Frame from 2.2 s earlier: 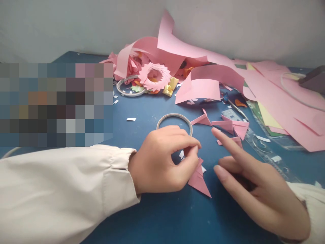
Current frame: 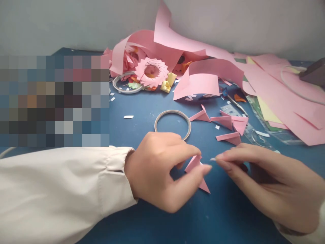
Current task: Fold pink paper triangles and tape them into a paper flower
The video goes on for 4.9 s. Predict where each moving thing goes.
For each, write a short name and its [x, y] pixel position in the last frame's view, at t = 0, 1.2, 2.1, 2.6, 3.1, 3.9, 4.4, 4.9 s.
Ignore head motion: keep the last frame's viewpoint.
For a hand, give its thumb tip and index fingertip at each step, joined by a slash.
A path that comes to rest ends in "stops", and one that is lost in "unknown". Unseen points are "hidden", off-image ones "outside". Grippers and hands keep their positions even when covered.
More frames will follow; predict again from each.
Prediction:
pink folded paper flower section: [198, 174] [190, 165] [199, 158] [195, 160] [191, 162] [191, 163] [192, 162] [197, 160]
left hand: [203, 163]/[204, 164] [193, 158]/[198, 163] [192, 174]/[186, 177] [189, 184]/[181, 183] [197, 202]/[184, 197] [196, 203]/[185, 195] [192, 196]/[183, 196] [192, 193]/[193, 181]
right hand: [224, 159]/[219, 161] [218, 179]/[199, 165] [211, 176]/[199, 159] [218, 178]/[199, 164] [210, 177]/[195, 166] [211, 183]/[196, 171] [207, 179]/[196, 170] [210, 177]/[197, 170]

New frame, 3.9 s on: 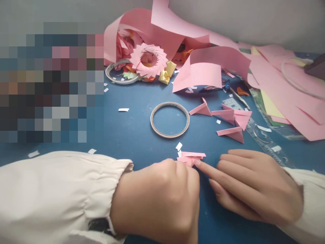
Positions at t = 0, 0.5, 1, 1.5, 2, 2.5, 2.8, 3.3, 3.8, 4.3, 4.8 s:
pink folded paper flower section: [190, 159] [190, 158] [196, 156] [196, 157] [197, 155] [196, 157] [197, 158] [201, 162] [198, 157] [198, 167] [206, 181]
left hand: [194, 201]/[183, 192] [190, 193]/[181, 193] [190, 192]/[192, 177] [193, 192]/[190, 179] [194, 184]/[192, 177] [195, 197]/[199, 173] [195, 193]/[194, 174] [201, 168]/[192, 168] [207, 166]/[209, 169] [216, 177]/[191, 198] [183, 133]/[173, 138]
right hand: [211, 180]/[195, 168] [206, 176]/[195, 166] [209, 174]/[196, 166] [211, 179]/[199, 168] [207, 182]/[195, 161] [205, 181]/[197, 161] [211, 172]/[200, 160] [209, 162]/[204, 161] [217, 167]/[209, 167] [223, 173]/[218, 183] [212, 154]/[203, 136]

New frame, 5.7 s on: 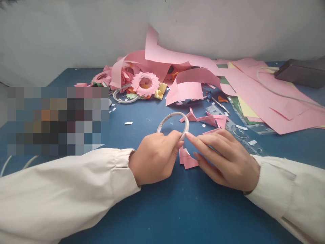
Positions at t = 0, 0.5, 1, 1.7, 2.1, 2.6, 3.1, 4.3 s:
thin white tape roll: [173, 128] [178, 136] [179, 139] [167, 116] [165, 120] [163, 123] stops
left hand: [181, 145]/[178, 154] [185, 157]/[183, 166] [190, 160]/[186, 162] [178, 135]/[175, 146] [173, 129]/[177, 128] [184, 144]/[192, 157] [179, 147]/[184, 159] [184, 152]/[185, 154]
right hand: [198, 152]/[187, 137] [201, 155]/[190, 148] [201, 162]/[197, 160] [204, 190]/[200, 200] [199, 161]/[185, 143] [203, 166]/[185, 144] [205, 171]/[185, 147] [215, 175]/[194, 164]

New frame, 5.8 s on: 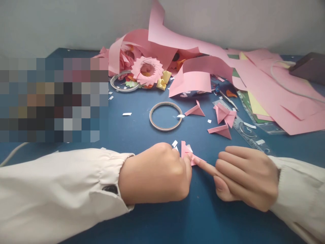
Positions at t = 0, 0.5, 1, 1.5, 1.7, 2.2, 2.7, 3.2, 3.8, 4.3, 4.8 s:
pink folded paper flower section: [188, 154] [188, 154] [189, 154] [190, 155] [189, 152] [188, 149] [186, 147] [187, 146] [190, 148] [191, 145] [192, 145]
folded pink paper triangle: [221, 131] [221, 131] [221, 131] [221, 131] [211, 131] [226, 128] [216, 136] [213, 141] [210, 142] [214, 139] [212, 139]
left hand: [188, 171]/[188, 156] [185, 169]/[189, 156] [190, 169]/[192, 160] [191, 167]/[189, 165] [189, 158]/[191, 164] [184, 145]/[174, 148] [194, 157]/[177, 153] [192, 154]/[176, 158] [195, 155]/[181, 157] [196, 155]/[180, 155] [198, 153]/[181, 156]
right hand: [215, 177]/[200, 169] [214, 181]/[204, 173] [215, 179]/[205, 173] [222, 169]/[204, 159] [216, 141]/[213, 132] [226, 138]/[230, 141] [207, 144]/[212, 147] [205, 145]/[214, 158] [204, 147]/[202, 151] [205, 144]/[216, 158] [203, 144]/[212, 158]

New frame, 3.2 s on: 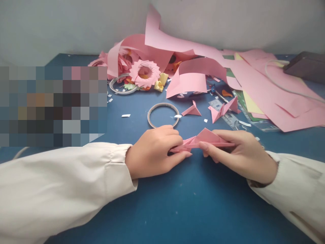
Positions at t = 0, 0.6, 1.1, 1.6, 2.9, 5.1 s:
folded pink paper triangle: [208, 139] [205, 140] [208, 137] [206, 137] [225, 130] [205, 136]
left hand: [188, 152]/[172, 157] [191, 153]/[178, 156] [192, 153]/[177, 154] [193, 151]/[177, 154] [184, 146]/[168, 154] [194, 143]/[186, 149]
right hand: [200, 143]/[209, 156] [199, 145]/[197, 149] [199, 143]/[211, 155] [197, 143]/[207, 155] [215, 136]/[199, 133] [218, 147]/[203, 134]

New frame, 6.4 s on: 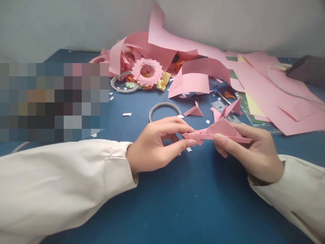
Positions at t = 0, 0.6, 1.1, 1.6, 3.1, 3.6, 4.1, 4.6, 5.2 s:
folded pink paper triangle: [223, 131] [220, 133] [218, 135] [217, 135] [219, 136] [215, 135] [218, 139] [221, 141] [220, 142]
left hand: [195, 143]/[202, 142] [194, 141]/[201, 144] [193, 141]/[202, 141] [192, 140]/[202, 144] [193, 139]/[202, 146] [192, 140]/[203, 144] [196, 136]/[208, 146] [194, 140]/[193, 147] [196, 142]/[194, 139]
right hand: [214, 137]/[218, 148] [214, 138]/[215, 150] [211, 143]/[207, 147] [207, 141]/[200, 141] [210, 140]/[204, 146] [206, 142]/[200, 148] [205, 144]/[203, 151] [207, 143]/[206, 151] [206, 146]/[202, 151]

